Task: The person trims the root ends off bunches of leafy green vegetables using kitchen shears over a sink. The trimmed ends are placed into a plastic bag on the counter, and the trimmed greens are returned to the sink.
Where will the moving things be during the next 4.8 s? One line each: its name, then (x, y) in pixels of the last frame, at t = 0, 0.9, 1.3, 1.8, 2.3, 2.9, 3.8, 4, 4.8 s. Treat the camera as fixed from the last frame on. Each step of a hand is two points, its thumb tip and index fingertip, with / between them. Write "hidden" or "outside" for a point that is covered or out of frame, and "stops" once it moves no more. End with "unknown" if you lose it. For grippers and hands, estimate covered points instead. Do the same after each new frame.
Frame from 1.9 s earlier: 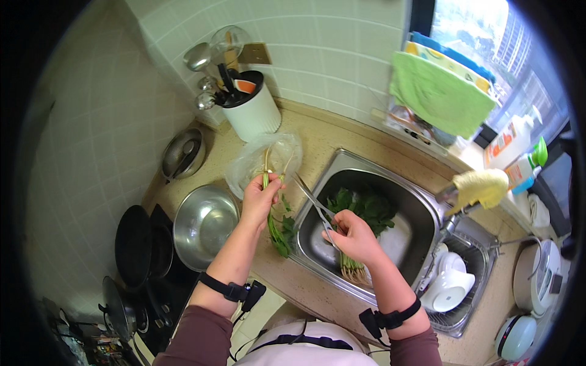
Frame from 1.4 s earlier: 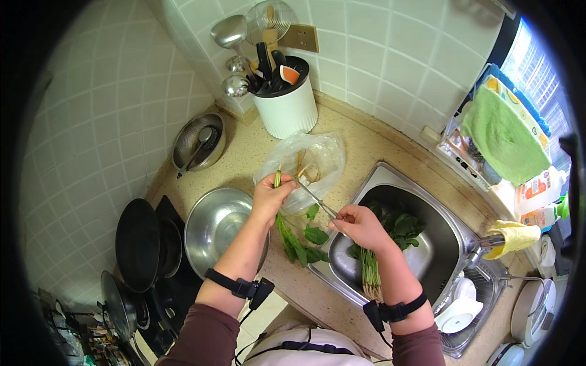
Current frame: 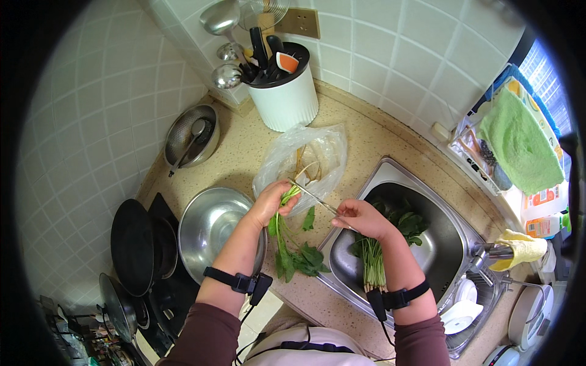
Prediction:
metal kitchen shears: (322, 203) (347, 204) (419, 244) (441, 316) (440, 327) (434, 324) (382, 233) (358, 219) (325, 199)
small bunch of leafy greens: (282, 229) (291, 221) (327, 230) (424, 257) stops
small bunch of leafy greens: hidden hidden hidden hidden hidden (377, 248) (339, 228) (320, 224) (299, 234)
left hand: (290, 182)/(300, 192) (273, 173)/(279, 174) (333, 194)/(336, 192) (404, 298)/(406, 296) (386, 278)/(396, 281) (365, 273)/(369, 274) (357, 200)/(355, 197) (328, 187)/(325, 185) (298, 182)/(302, 182)
right hand: (331, 222)/(338, 220) (349, 226)/(352, 229) (408, 270)/(412, 269) (427, 334)/(433, 332) (423, 345)/(432, 341) (422, 341)/(428, 337) (388, 267)/(396, 260) (367, 248)/(375, 244) (336, 221)/(348, 218)

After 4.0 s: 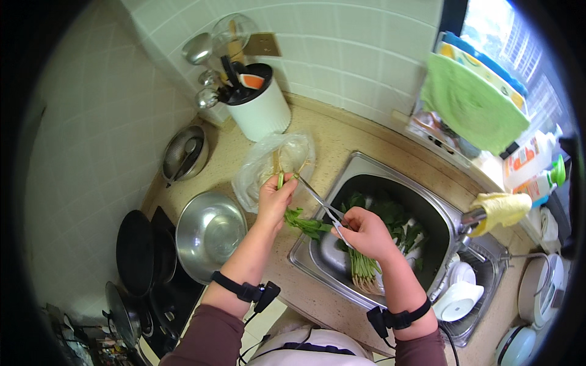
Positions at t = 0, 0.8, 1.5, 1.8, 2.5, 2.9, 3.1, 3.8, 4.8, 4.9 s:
metal kitchen shears: (325, 205) (299, 194) (307, 190) (405, 213) (428, 315) (428, 299) (412, 299) (311, 206) (398, 223) (434, 251)
small bunch of leafy greens: (295, 215) (282, 230) (281, 233) (325, 228) (402, 252) (399, 252) (399, 252) hidden hidden hidden
small bunch of leafy greens: hidden hidden hidden hidden hidden hidden (375, 241) (282, 226) (346, 213) (379, 232)
left hand: (295, 180)/(293, 178) (275, 182)/(280, 182) (276, 180)/(281, 178) (346, 206)/(343, 197) (395, 284)/(403, 286) (365, 264)/(369, 263) (372, 268)/(376, 265) (279, 183)/(285, 190) (355, 220)/(361, 217) (393, 250)/(400, 250)
right hand: (336, 230)/(346, 228) (309, 212)/(322, 210) (307, 200)/(318, 206) (405, 235)/(405, 235) (421, 332)/(426, 327) (420, 324)/(424, 319) (410, 324)/(414, 319) (318, 232)/(334, 226) (399, 249)/(402, 251) (429, 276)/(429, 277)

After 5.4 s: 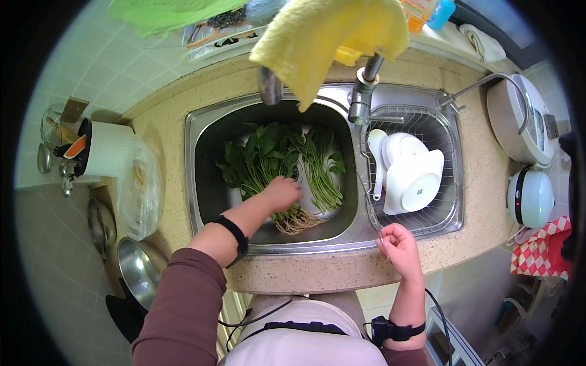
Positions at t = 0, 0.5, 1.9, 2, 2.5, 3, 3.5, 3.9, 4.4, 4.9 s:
metal kitchen shears: (376, 222) (354, 229) (304, 193) (282, 185) (157, 192) (162, 186) (158, 195) (158, 194) (159, 193) (255, 131)
small bunch of leafy greens: hidden (273, 177) (266, 171) (221, 177) (174, 221) (180, 222) (179, 221) (181, 223) (182, 223) (200, 200)
left hand: (288, 201)/(298, 198) (282, 207)/(288, 203) (258, 191)/(261, 187) (204, 182)/(207, 175) (139, 201)/(143, 200) (147, 199)/(150, 198) (151, 201)/(146, 195) (151, 200)/(149, 194) (154, 198)/(153, 192) (190, 184)/(191, 170)
right hand: (376, 240)/(380, 237) (358, 246)/(361, 242) (307, 217)/(316, 212) (291, 215)/(298, 208) (174, 200)/(180, 184) (173, 192)/(182, 181) (173, 200)/(180, 184) (171, 199)/(179, 184) (173, 195)/(181, 184) (265, 149)/(271, 147)

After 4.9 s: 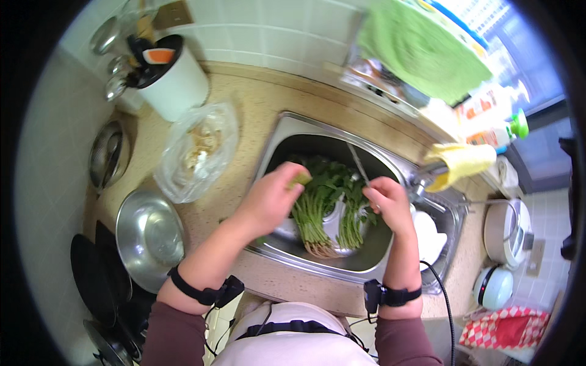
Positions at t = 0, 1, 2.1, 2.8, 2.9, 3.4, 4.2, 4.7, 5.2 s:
metal kitchen shears: (362, 172) (392, 252) (258, 185) (236, 168) (236, 164) (226, 173) (230, 168) (227, 165) (230, 162)
small bunch of leafy greens: (279, 199) (347, 210) hidden hidden hidden hidden hidden hidden hidden
small bunch of leafy greens: hidden (300, 208) (236, 208) (228, 209) (227, 209) (226, 210) (221, 209) (218, 211) (218, 215)
left hand: (299, 186)/(306, 174) (303, 233)/(316, 233) (217, 174)/(216, 171) (195, 169)/(196, 168) (195, 170)/(195, 166) (198, 172)/(197, 164) (195, 163)/(195, 162) (193, 166)/(195, 164) (201, 165)/(203, 166)
right hand: (365, 190)/(367, 190) (396, 278)/(398, 272) (275, 210)/(287, 204) (243, 183)/(254, 183) (239, 177)/(251, 179) (236, 187)/(251, 188) (243, 182)/(256, 180) (244, 181)/(259, 173) (249, 177)/(263, 168)

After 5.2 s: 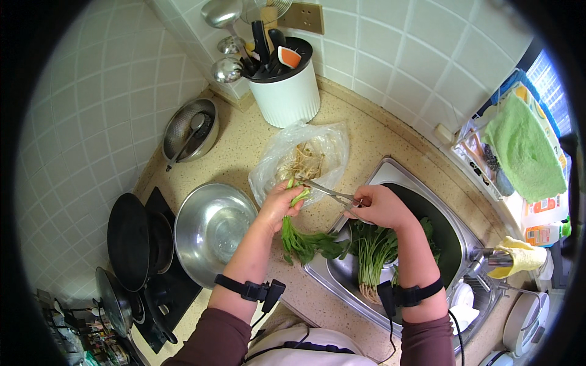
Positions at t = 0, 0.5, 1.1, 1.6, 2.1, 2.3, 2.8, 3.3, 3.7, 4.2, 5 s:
metal kitchen shears: (331, 193) (329, 194) (329, 192) (332, 193) (346, 192) (339, 191) (428, 254) (445, 331) (443, 335) (438, 333) (350, 212)
small bunch of leafy greens: (293, 233) (293, 233) (293, 234) (289, 236) (289, 236) (291, 233) (332, 221) (433, 263) (415, 266) (415, 266) hidden
small bunch of leafy greens: hidden hidden hidden hidden hidden hidden hidden hidden (372, 254) (387, 255) (316, 222)
left hand: (299, 184)/(301, 186) (295, 184)/(306, 188) (296, 183)/(306, 187) (299, 191)/(309, 199) (307, 191)/(314, 193) (301, 184)/(307, 183) (340, 180)/(349, 172) (419, 297)/(437, 296) (360, 275)/(370, 276) (380, 269)/(385, 265) (324, 190)/(329, 183)
right hand: (348, 214)/(359, 209) (344, 217)/(354, 212) (341, 214)/(352, 211) (345, 217)/(355, 209) (345, 207)/(356, 207) (345, 212)/(354, 213) (423, 280)/(425, 277) (432, 350)/(437, 347) (430, 354)/(435, 350) (428, 348)/(434, 344) (363, 244)/(375, 236)

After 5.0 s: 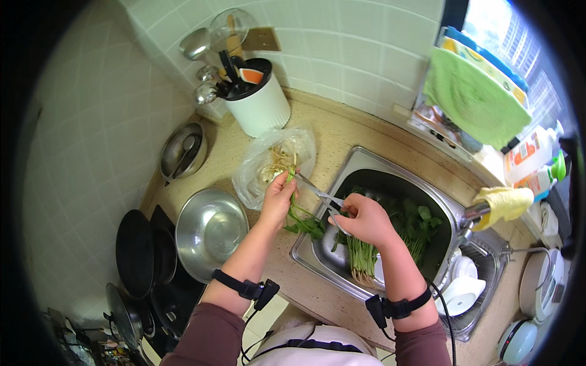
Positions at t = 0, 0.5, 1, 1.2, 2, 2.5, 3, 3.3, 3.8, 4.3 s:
metal kitchen shears: (320, 194) (301, 185) (302, 190) (305, 191) (451, 299) (430, 293) (421, 291) (419, 288) (348, 216) (303, 191)
small bunch of leafy greens: (295, 210) (285, 219) (282, 225) (282, 227) (427, 252) (427, 252) hidden hidden hidden hidden
small bunch of leafy greens: hidden hidden hidden hidden hidden hidden (360, 242) (365, 243) (311, 227) (291, 224)
left hand: (296, 180)/(301, 174) (276, 179)/(280, 172) (274, 182)/(279, 176) (276, 184)/(281, 178) (399, 270)/(412, 271) (348, 263)/(361, 266) (354, 264)/(358, 265) (362, 261)/(363, 261) (319, 192)/(321, 189) (284, 189)/(283, 182)
right hand: (336, 220)/(349, 214) (312, 201)/(323, 200) (307, 200)/(320, 205) (308, 198)/(321, 205) (440, 314)/(440, 313) (424, 317)/(428, 311) (418, 312)/(420, 307) (414, 307)/(417, 303) (360, 246)/(369, 237) (323, 210)/(333, 203)

